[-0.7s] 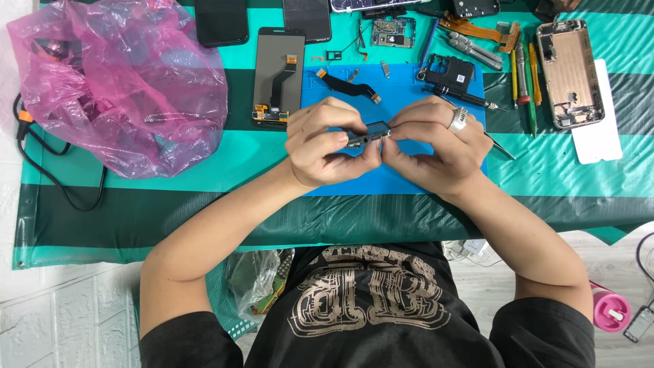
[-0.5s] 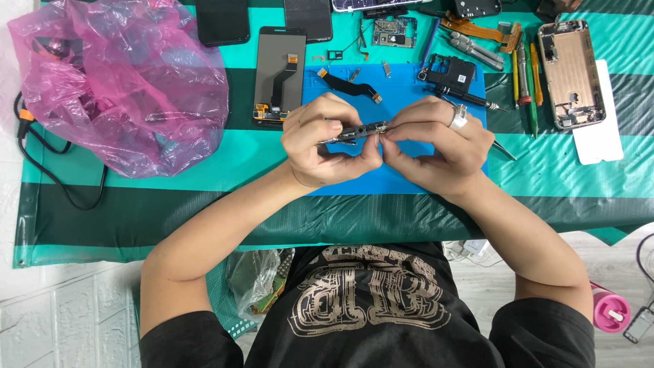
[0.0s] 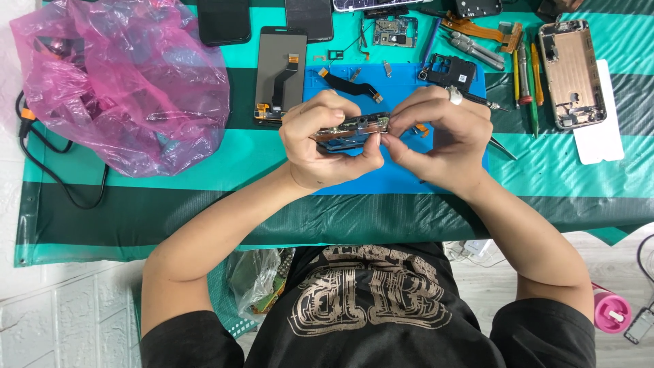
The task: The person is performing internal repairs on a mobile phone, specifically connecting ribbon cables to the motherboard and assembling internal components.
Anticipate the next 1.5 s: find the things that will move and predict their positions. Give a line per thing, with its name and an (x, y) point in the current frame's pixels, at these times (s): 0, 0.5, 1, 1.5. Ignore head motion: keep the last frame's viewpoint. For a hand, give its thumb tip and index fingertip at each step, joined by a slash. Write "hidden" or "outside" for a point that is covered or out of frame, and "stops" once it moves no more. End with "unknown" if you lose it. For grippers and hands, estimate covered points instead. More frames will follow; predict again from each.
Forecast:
opened phone with exposed motherboard: (352, 133) (352, 109) (348, 108) (372, 81)
left hand: (380, 131)/(340, 121) (374, 112)/(339, 79) (365, 94)/(327, 66) (355, 69)/(308, 54)
right hand: (379, 132)/(391, 128) (383, 117)/(389, 102) (381, 119)/(379, 87) (406, 81)/(422, 52)

